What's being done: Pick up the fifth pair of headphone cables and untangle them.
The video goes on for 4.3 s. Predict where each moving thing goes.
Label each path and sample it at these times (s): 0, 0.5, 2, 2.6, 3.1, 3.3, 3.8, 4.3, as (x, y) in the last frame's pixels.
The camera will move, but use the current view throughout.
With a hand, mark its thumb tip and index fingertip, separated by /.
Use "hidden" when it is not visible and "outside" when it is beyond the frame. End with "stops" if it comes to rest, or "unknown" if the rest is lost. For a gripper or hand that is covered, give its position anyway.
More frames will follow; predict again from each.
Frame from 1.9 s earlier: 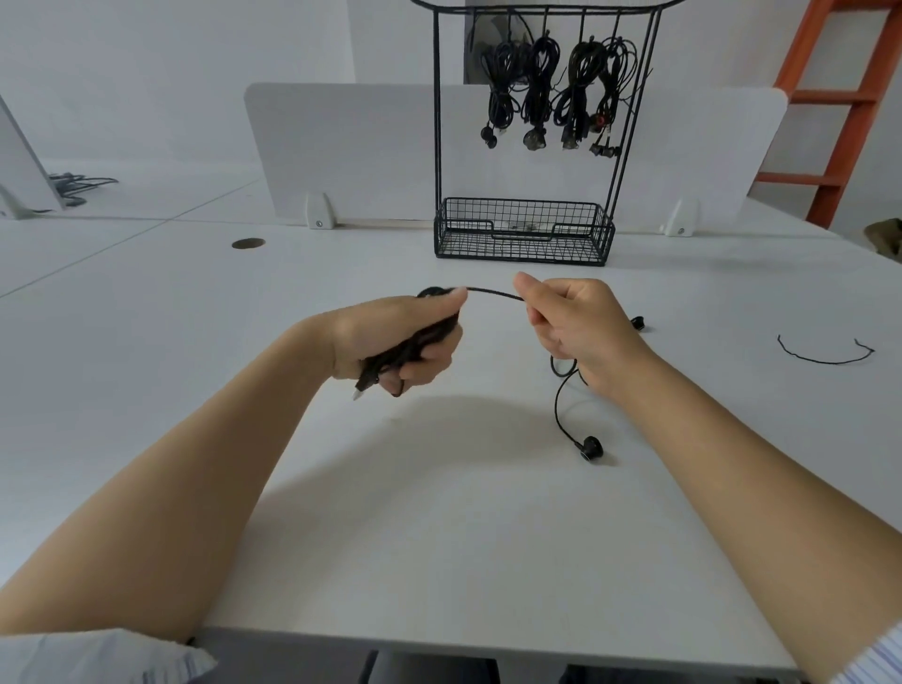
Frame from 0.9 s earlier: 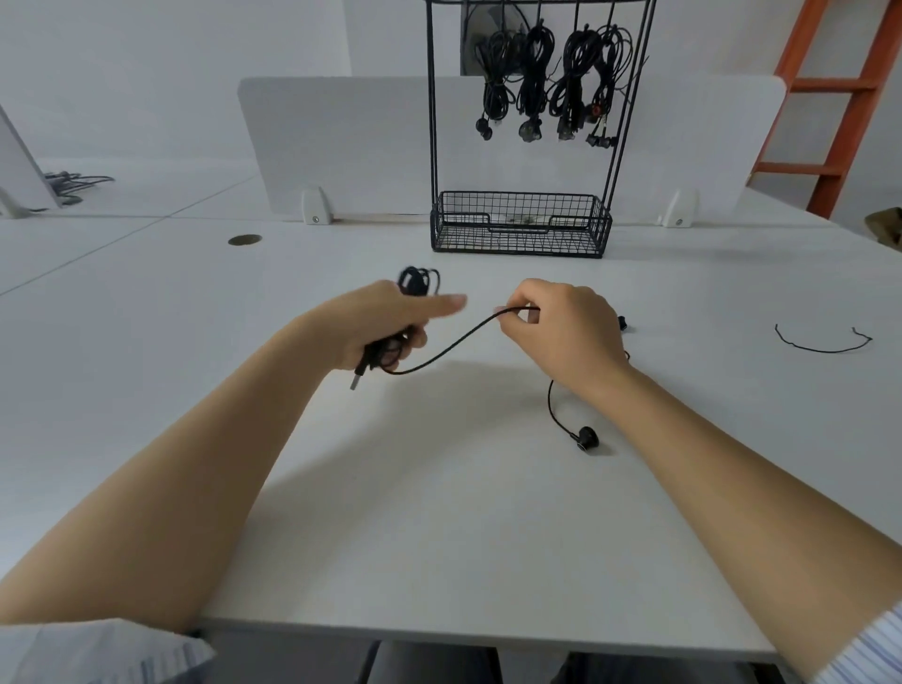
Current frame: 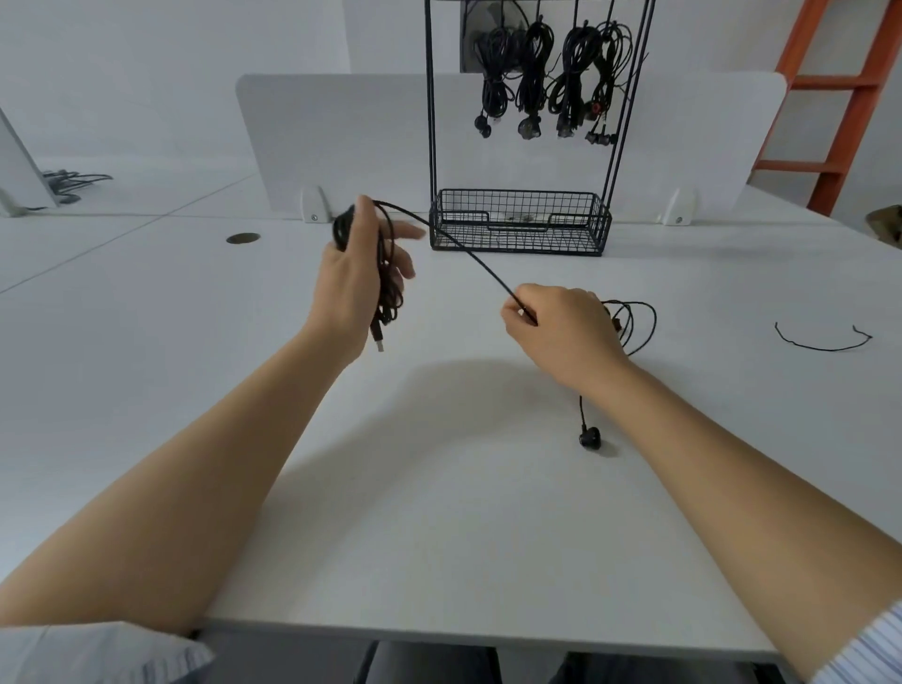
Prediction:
black wired USB earphones: (385, 275) (326, 272) (415, 297) (388, 285) (454, 331) (455, 329) (402, 291) (402, 289)
left hand: (361, 192)/(421, 239) (276, 202)/(308, 252) (430, 228)/(424, 288) (376, 197)/(396, 262) (486, 389)/(470, 379) (487, 370)/(448, 366) (419, 217)/(459, 231) (416, 221)/(453, 231)
right hand: (510, 298)/(519, 320) (494, 313)/(512, 338) (484, 310)/(489, 328) (529, 295)/(507, 296) (563, 290)/(529, 258) (566, 289)/(531, 254) (493, 293)/(479, 300) (541, 240)/(522, 252)

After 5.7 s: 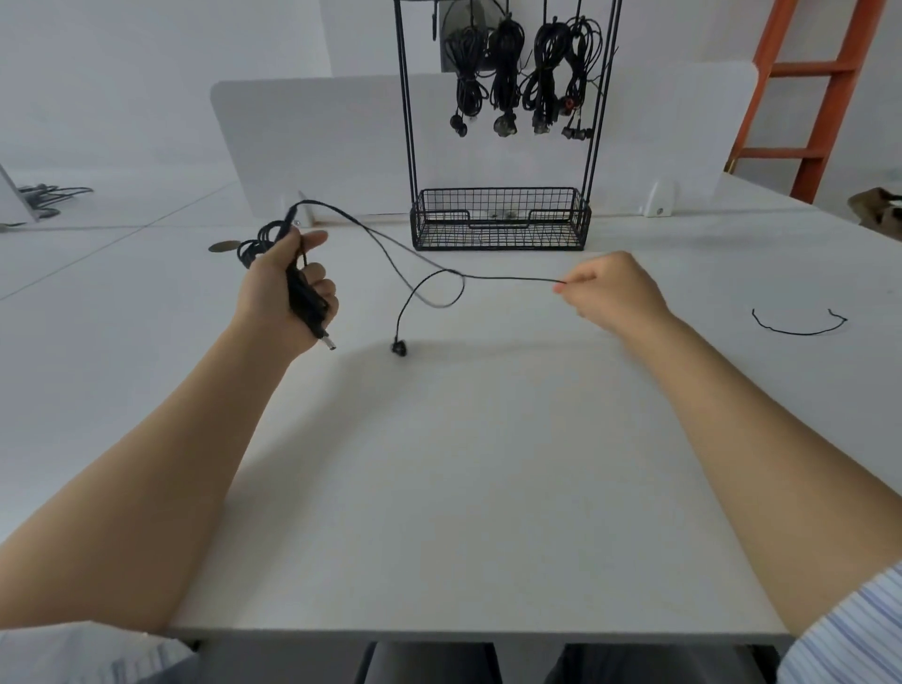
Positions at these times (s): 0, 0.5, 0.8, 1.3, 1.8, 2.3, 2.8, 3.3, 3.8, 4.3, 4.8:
black wired USB earphones: (299, 282) (371, 254) (367, 301) (362, 283) (345, 281) (335, 299) (425, 328) (375, 294) (369, 296) (388, 306) (388, 300)
left hand: (297, 231)/(322, 240) (411, 255)/(381, 281) (423, 263)/(404, 302) (349, 217)/(383, 220) (382, 230)/(365, 254) (392, 259)/(368, 273) (472, 362)/(410, 362) (374, 219)/(373, 271) (402, 241)/(376, 273) (425, 266)/(404, 282) (418, 255)/(407, 271)
right hand: (566, 290)/(556, 295) (452, 284)/(450, 308) (473, 260)/(467, 288) (431, 316)/(442, 346) (502, 287)/(494, 287) (490, 330)/(494, 327) (477, 293)/(487, 296) (461, 291)/(457, 306) (423, 357)/(424, 359) (450, 342)/(442, 342) (471, 317)/(463, 313)

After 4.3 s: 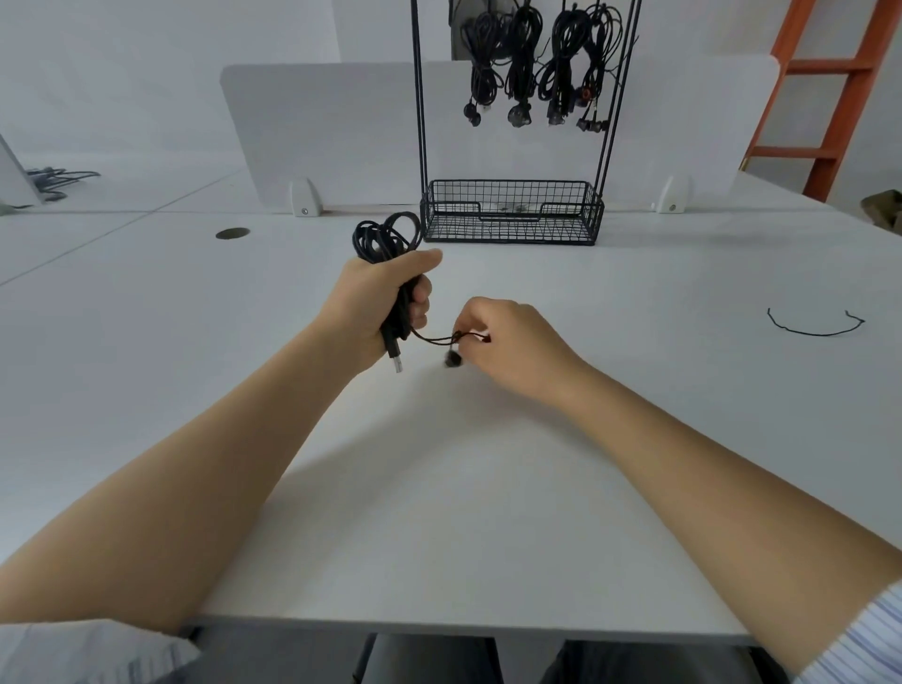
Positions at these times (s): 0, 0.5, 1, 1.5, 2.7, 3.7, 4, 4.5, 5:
left hand: (438, 257)/(416, 272) (431, 245)/(420, 261) (429, 250)/(418, 264) (438, 252)/(422, 269) (447, 265)/(424, 283) (443, 257)/(422, 276) (427, 244)/(408, 264) (429, 237)/(414, 256) (432, 250)/(414, 275)
right hand: (461, 334)/(452, 334) (482, 310)/(475, 305) (489, 292)/(487, 297) (464, 300)/(473, 312) (486, 283)/(493, 266) (482, 287)/(475, 269) (488, 285)/(473, 273) (479, 312)/(479, 289) (462, 302)/(461, 292)

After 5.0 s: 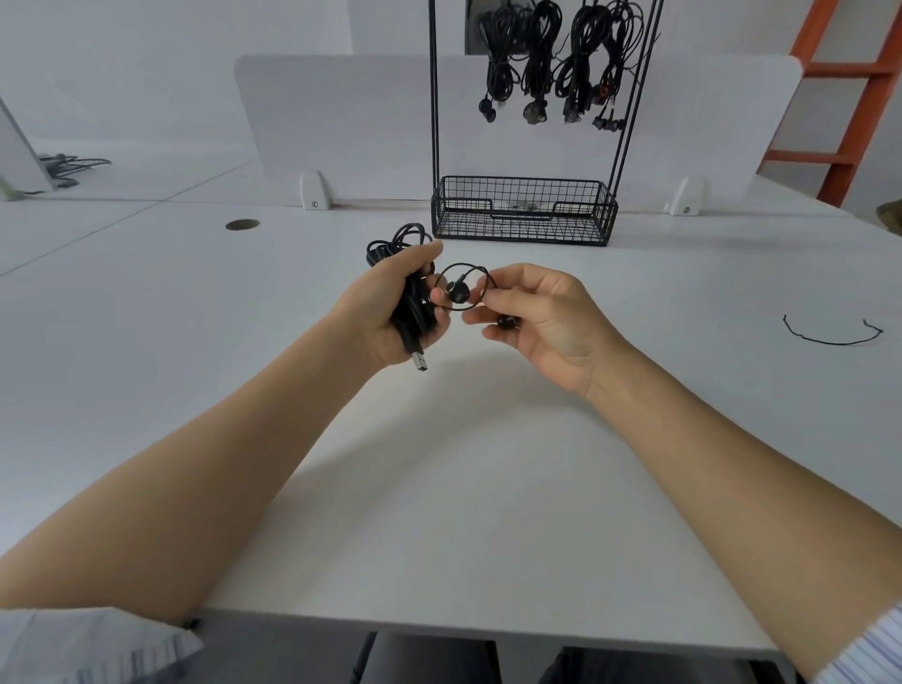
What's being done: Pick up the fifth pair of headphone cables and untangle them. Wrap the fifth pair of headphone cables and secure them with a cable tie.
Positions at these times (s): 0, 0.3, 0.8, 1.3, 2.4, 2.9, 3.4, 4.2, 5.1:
black wired USB earphones: (413, 298) (417, 300) (417, 304) (398, 271) (379, 279) (438, 318) (427, 321) (440, 321) (487, 371)
black twist tie: (833, 344) (833, 344) (833, 344) (833, 344) (833, 344) (833, 344) (732, 319) (502, 260) (568, 203)
left hand: (445, 247)/(427, 272) (449, 254)/(431, 275) (445, 266)/(429, 280) (431, 222)/(410, 244) (421, 227)/(389, 244) (491, 350)/(480, 337) (469, 283)/(439, 302) (478, 273)/(489, 275) (552, 387)/(516, 380)
right hand: (475, 300)/(474, 290) (482, 311)/(467, 310) (486, 296)/(466, 297) (513, 314)/(508, 325) (482, 315)/(480, 325) (466, 313)/(479, 313) (780, 319)/(787, 329) (526, 249)/(527, 245) (497, 249)/(505, 266)

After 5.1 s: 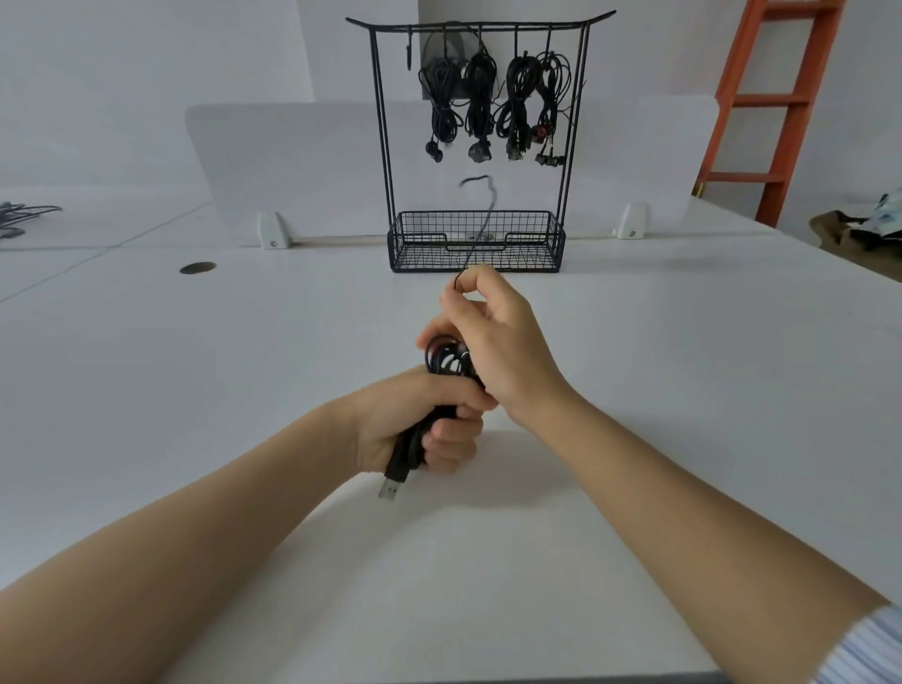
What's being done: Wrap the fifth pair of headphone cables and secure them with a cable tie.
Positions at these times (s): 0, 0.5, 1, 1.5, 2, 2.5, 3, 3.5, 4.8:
black wired USB earphones: (433, 409) (457, 411) (428, 357) (394, 351) (399, 340) (405, 340) (406, 339) (404, 365) (403, 349)
black twist tie: (467, 258) (465, 241) (405, 329) (421, 349) (408, 341) (406, 355) (422, 346) (437, 360) (421, 345)
left hand: (498, 420)/(461, 416) (516, 418)/(481, 423) (464, 354)/(439, 369) (427, 362)/(429, 382) (408, 358)/(411, 377) (399, 364)/(413, 375) (415, 356)/(415, 372) (452, 328)/(416, 381) (435, 303)/(415, 348)
right hand: (437, 288)/(444, 304) (466, 279)/(464, 292) (458, 345)/(462, 357) (445, 362)/(434, 366) (428, 335)/(439, 359) (413, 353)/(415, 367) (433, 337)/(434, 355) (439, 350)/(455, 372) (439, 349)/(440, 366)

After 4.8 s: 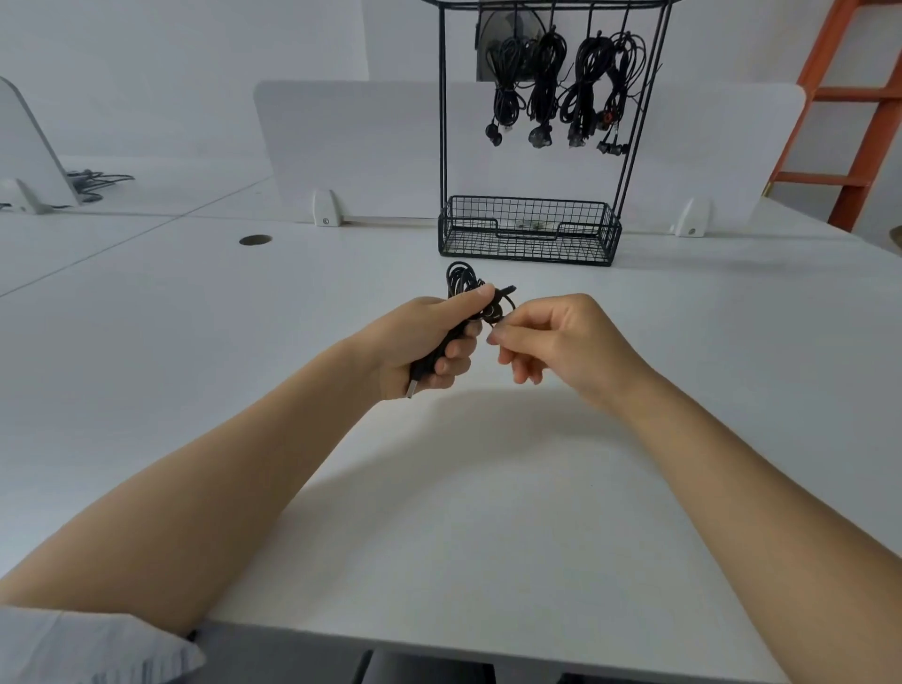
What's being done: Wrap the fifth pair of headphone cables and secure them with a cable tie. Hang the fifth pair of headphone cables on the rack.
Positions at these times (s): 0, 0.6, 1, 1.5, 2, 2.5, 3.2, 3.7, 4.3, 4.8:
black wired USB earphones: (455, 330) (463, 341) (488, 346) (508, 287) (511, 326) (532, 311) (495, 326) (496, 335) (461, 205) (496, 59)
black twist tie: (485, 324) (478, 326) (506, 322) (521, 297) (527, 329) (543, 326) (512, 336) (510, 336) (459, 213) (491, 66)
left hand: (491, 287)/(468, 330) (493, 292)/(483, 339) (503, 296)/(515, 337) (478, 289)/(490, 246) (508, 319)/(519, 305) (521, 352)/(533, 265) (478, 296)/(479, 287) (486, 297)/(485, 289) (462, 165)/(460, 156) (514, 10)/(514, 4)
right hand: (492, 333)/(493, 350) (481, 319)/(479, 336) (505, 330)/(513, 333) (524, 288)/(531, 300) (533, 327)/(538, 338) (542, 316)/(533, 323) (508, 330)/(513, 352) (513, 325)/(516, 357) (586, 276)/(597, 308) (585, 277)/(595, 310)

